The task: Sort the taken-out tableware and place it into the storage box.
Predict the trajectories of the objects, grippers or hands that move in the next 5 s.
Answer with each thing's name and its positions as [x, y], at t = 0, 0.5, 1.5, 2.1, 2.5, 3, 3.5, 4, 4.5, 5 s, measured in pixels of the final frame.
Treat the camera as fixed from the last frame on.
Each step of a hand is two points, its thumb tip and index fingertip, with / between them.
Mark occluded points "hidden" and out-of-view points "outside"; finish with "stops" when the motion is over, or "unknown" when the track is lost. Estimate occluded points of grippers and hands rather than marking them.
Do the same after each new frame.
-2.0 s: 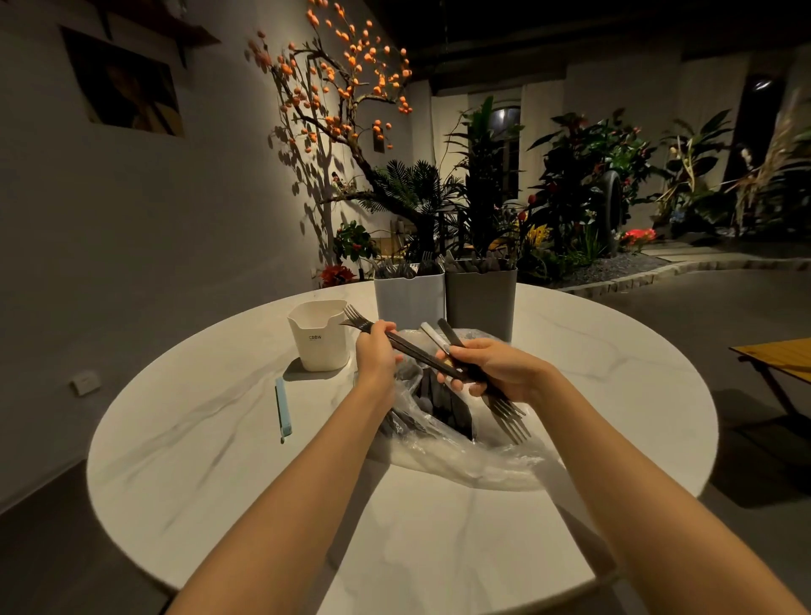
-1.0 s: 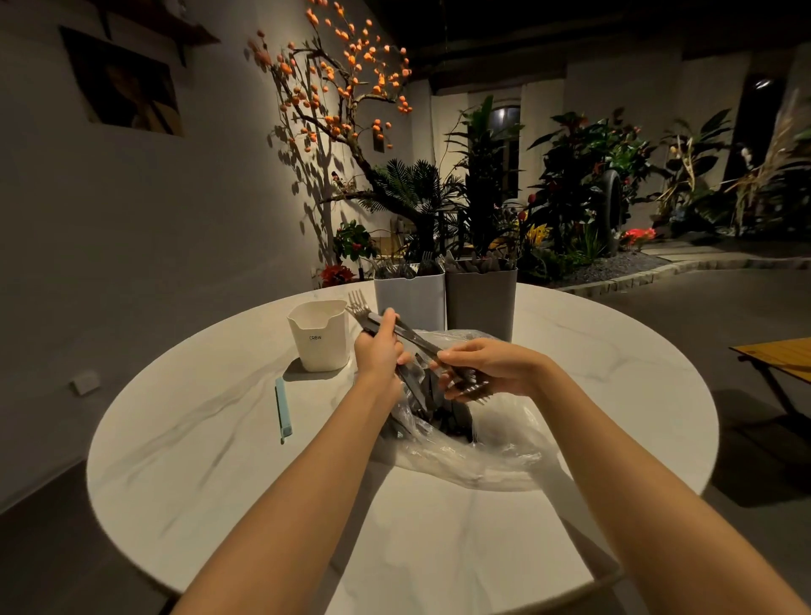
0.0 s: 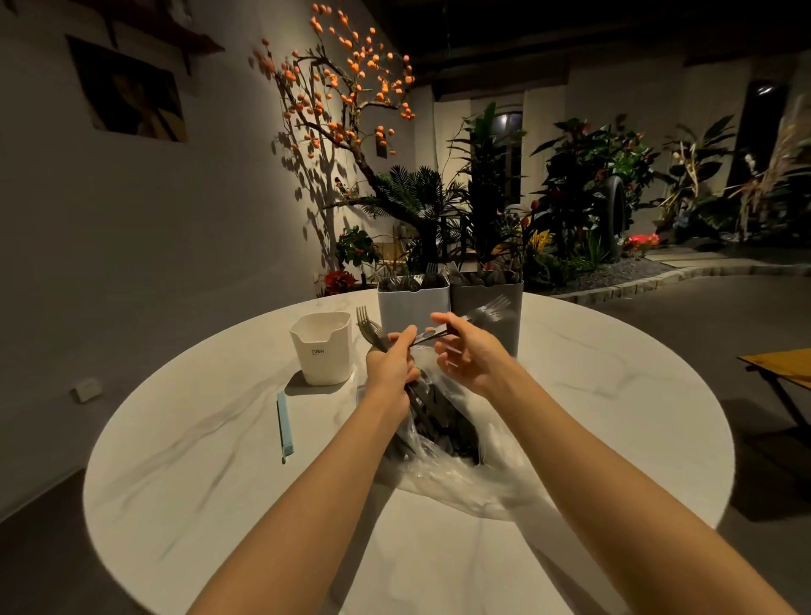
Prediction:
bunch of metal forks: [399, 347] [421, 341] [401, 301] [389, 270] [382, 261] [376, 264] [402, 275] [392, 258] [394, 247] [408, 252]
left hand: [414, 332]/[409, 342] [412, 318]/[430, 332] [386, 269]/[398, 280] [396, 262]/[401, 269] [369, 246]/[379, 253] [364, 247]/[378, 258] [409, 255]/[398, 271] [402, 245]/[404, 264] [413, 253]/[403, 259] [427, 252]/[395, 233]
right hand: [437, 317]/[428, 325] [424, 322]/[422, 341] [401, 315]/[401, 332] [406, 296]/[412, 303] [419, 279]/[425, 256] [435, 287]/[426, 270] [435, 285]/[426, 274] [413, 280]/[417, 278] [409, 269]/[411, 273] [413, 281]/[426, 234]

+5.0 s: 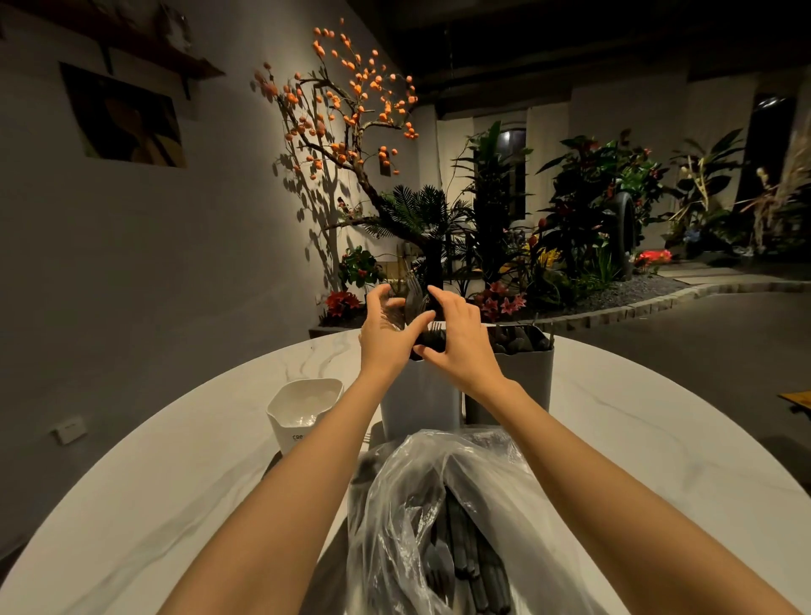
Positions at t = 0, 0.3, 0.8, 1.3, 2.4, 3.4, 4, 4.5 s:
bunch of metal forks: [411, 311] [418, 306] [423, 323] hidden hidden hidden hidden hidden
clear plastic cutlery bag: [461, 530] [461, 530] [461, 530] [461, 530] [461, 530] [461, 530] [481, 535] [478, 541]
left hand: [434, 313]/[396, 287] [402, 281]/[405, 272] [410, 313]/[420, 324] [402, 311]/[410, 300] [414, 335]/[420, 346] [429, 477]/[433, 500] [425, 478]/[427, 443] [420, 487]/[430, 473]
right hand: [417, 346]/[432, 288] [412, 332]/[429, 268] [429, 328]/[427, 273] [441, 336]/[424, 330] [438, 340]/[441, 326] [477, 491]/[481, 522] [447, 512]/[486, 542] [487, 525]/[482, 513]

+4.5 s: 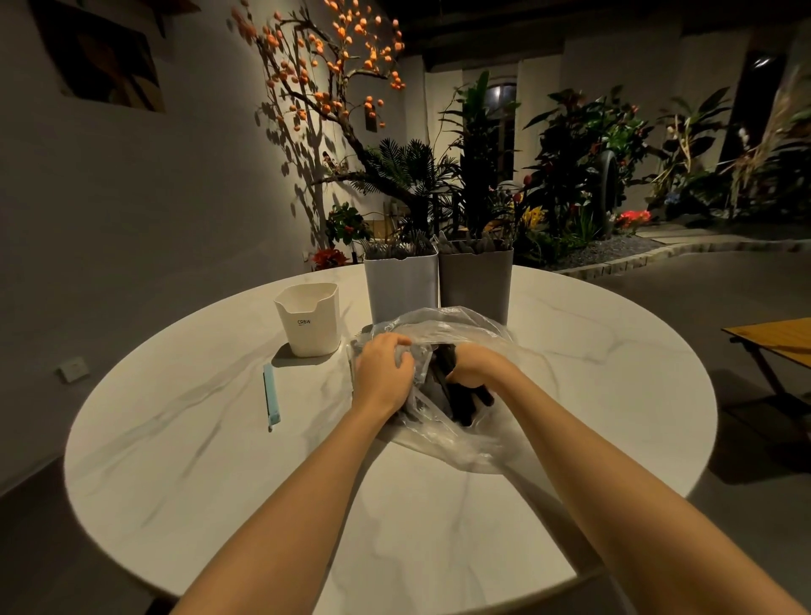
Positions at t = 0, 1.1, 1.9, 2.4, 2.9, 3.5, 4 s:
bunch of dark metal forks: [456, 384] [469, 368] [461, 364] [462, 355] [461, 351] [413, 346] [433, 346]
metal table knives: hidden hidden hidden hidden hidden [481, 347] [455, 325]
left hand: [403, 350]/[411, 342] [379, 321]/[397, 343] [423, 325]/[417, 312] [412, 325]/[419, 311] [413, 325]/[417, 319] [391, 316]/[405, 322] [443, 289]/[432, 306]
right hand: [455, 377]/[452, 374] [477, 372]/[454, 376] [464, 388]/[450, 376] [468, 356]/[456, 346] [466, 355]/[458, 354] [468, 344]/[461, 357] [454, 340]/[451, 325]

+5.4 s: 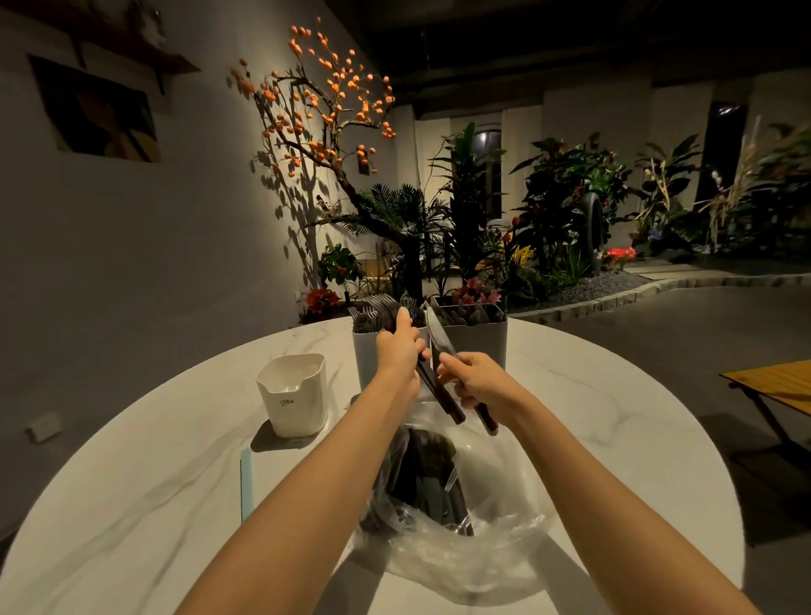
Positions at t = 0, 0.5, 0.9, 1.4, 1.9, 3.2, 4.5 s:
bunch of dark metal forks: [416, 359] [421, 334] [421, 320] [416, 322] [390, 300] [337, 300] [340, 287]
metal table knives: [456, 366] [461, 289] [476, 264] hidden hidden hidden hidden
left hand: [405, 312]/[416, 322] [418, 308]/[417, 312] [417, 300]/[417, 296] [411, 300]/[409, 299] [387, 290]/[387, 290] [336, 284]/[352, 295] [345, 272]/[349, 283]
right hand: [439, 355]/[435, 378] [454, 284]/[447, 302] [462, 266]/[463, 275] [443, 303]/[437, 261] [408, 309]/[405, 305] [424, 295]/[412, 303] [408, 311]/[401, 312]

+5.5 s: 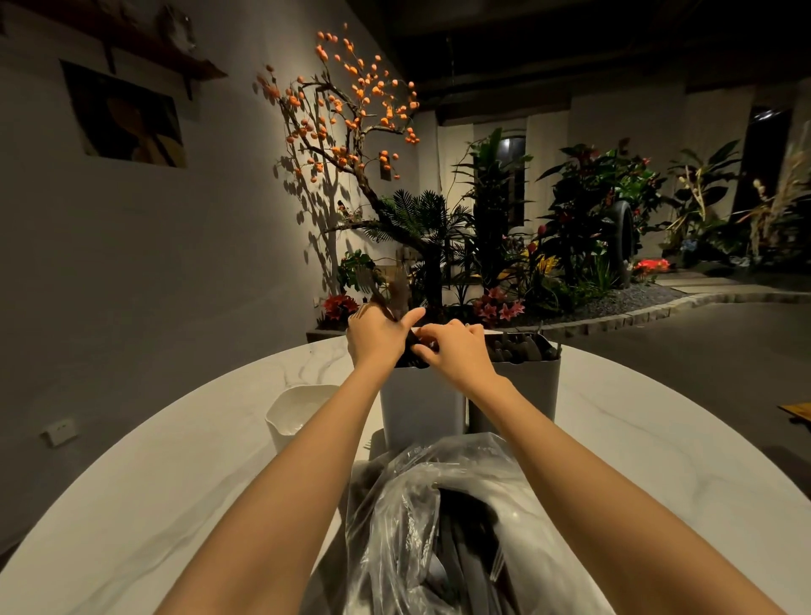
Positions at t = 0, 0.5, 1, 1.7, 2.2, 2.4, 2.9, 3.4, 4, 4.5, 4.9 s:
bunch of dark metal forks: [388, 308] [390, 307] [405, 312] [400, 315] [407, 323] hidden hidden hidden hidden hidden hidden
clear plastic cutlery bag: [463, 533] [463, 533] [463, 533] [463, 533] [463, 533] [463, 533] [463, 533] [463, 533] [463, 533] [492, 538] [492, 547]
left hand: [419, 301]/[395, 326] [415, 323]/[392, 338] [428, 321]/[413, 322] [410, 308]/[405, 305] [418, 306]/[400, 295] [409, 327]/[413, 327] [403, 317]/[414, 332] [423, 364]/[437, 395] [431, 470]/[441, 490] [417, 510]/[436, 499] [427, 504]/[425, 487]
right hand: [414, 339]/[413, 328] [419, 331]/[422, 316] [425, 306]/[423, 321] [416, 316]/[420, 282] [436, 332]/[414, 298] [427, 341]/[410, 327] [435, 329]/[428, 322] [450, 365]/[452, 382] [481, 489]/[488, 528] [429, 533]/[467, 546] [452, 504]/[461, 532]

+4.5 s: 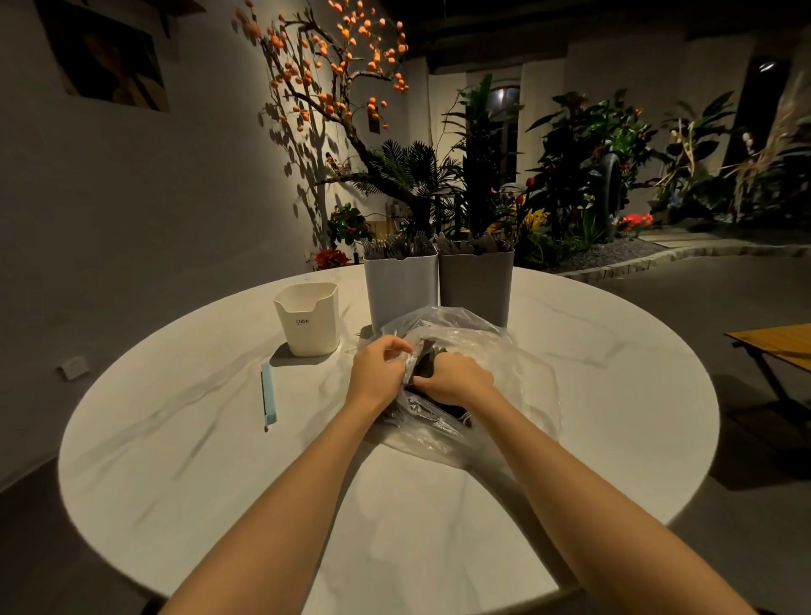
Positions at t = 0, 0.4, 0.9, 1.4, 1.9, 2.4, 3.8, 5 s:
left hand: [396, 358]/[411, 351] [404, 354]/[402, 342] [407, 347]/[410, 345] [393, 359]/[389, 349] [400, 343]/[410, 346] [430, 370]/[436, 369] [390, 307]/[392, 305] [385, 320]/[384, 332]
right hand: [405, 375]/[434, 385] [423, 354]/[430, 374] [413, 365]/[429, 373] [412, 363]/[427, 374] [448, 359]/[446, 366] [458, 367]/[450, 382] [451, 360]/[434, 366] [452, 350]/[440, 354]

